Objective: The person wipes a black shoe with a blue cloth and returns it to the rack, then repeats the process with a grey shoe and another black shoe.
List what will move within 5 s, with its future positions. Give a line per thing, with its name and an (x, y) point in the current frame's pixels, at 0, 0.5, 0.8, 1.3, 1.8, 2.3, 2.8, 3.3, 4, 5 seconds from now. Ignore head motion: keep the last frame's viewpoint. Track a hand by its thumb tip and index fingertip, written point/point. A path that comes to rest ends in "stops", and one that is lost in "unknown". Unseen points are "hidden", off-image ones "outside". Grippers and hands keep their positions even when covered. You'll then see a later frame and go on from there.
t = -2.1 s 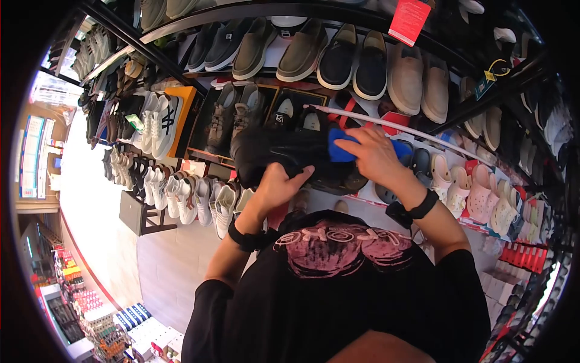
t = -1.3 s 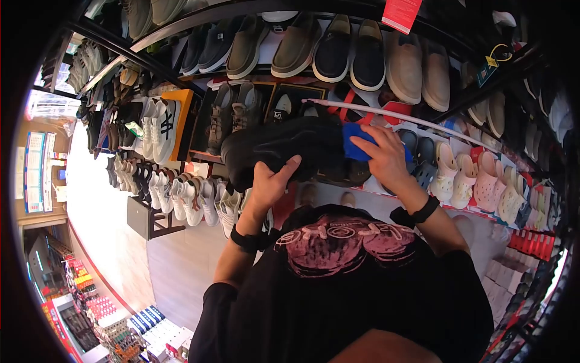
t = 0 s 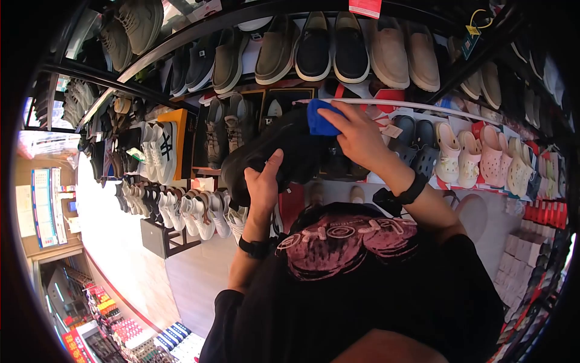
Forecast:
black lace-up shoe: (275, 150) (288, 130) (286, 128) (286, 137) (274, 126) (226, 117) (259, 105) (255, 114) (289, 144) (256, 123)
blue cloth: (326, 119) (308, 139) (311, 146) (315, 113) (295, 93) (305, 175) (323, 179) (342, 158) (341, 167) (300, 171)
left hand: (280, 151)/(284, 149) (255, 134)/(272, 123) (247, 136)/(274, 121) (246, 141)/(280, 126) (221, 138)/(252, 116) (194, 142)/(207, 118) (217, 126)/(236, 103) (224, 141)/(237, 121) (247, 160)/(270, 140) (223, 148)/(238, 127)
right hand: (342, 132)/(322, 111) (322, 159)/(307, 132) (329, 147)/(306, 132) (329, 120)/(305, 109) (308, 110)/(288, 86) (318, 179)/(299, 169) (311, 173)/(299, 172) (335, 137)/(319, 144) (323, 142)/(310, 124) (317, 179)/(294, 170)

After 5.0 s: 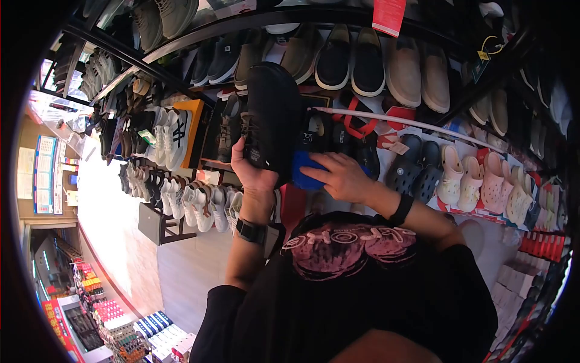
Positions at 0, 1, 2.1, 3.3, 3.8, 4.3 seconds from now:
black lace-up shoe: (274, 120) (287, 166) (284, 153) (285, 124) (255, 98) (163, 29)
blue cloth: (309, 171) (315, 133) (350, 122) (307, 129) (307, 189) (218, 129)
left hand: (239, 138)/(256, 121) (312, 181)/(307, 183) (267, 153)/(277, 154) (246, 128)/(271, 115) (206, 123)/(232, 100) (121, 66)/(139, 39)
right hand: (325, 181)/(303, 169) (319, 143)/(294, 143) (356, 128)/(336, 116) (323, 147)/(310, 124) (310, 186)/(286, 175) (213, 112)/(195, 119)

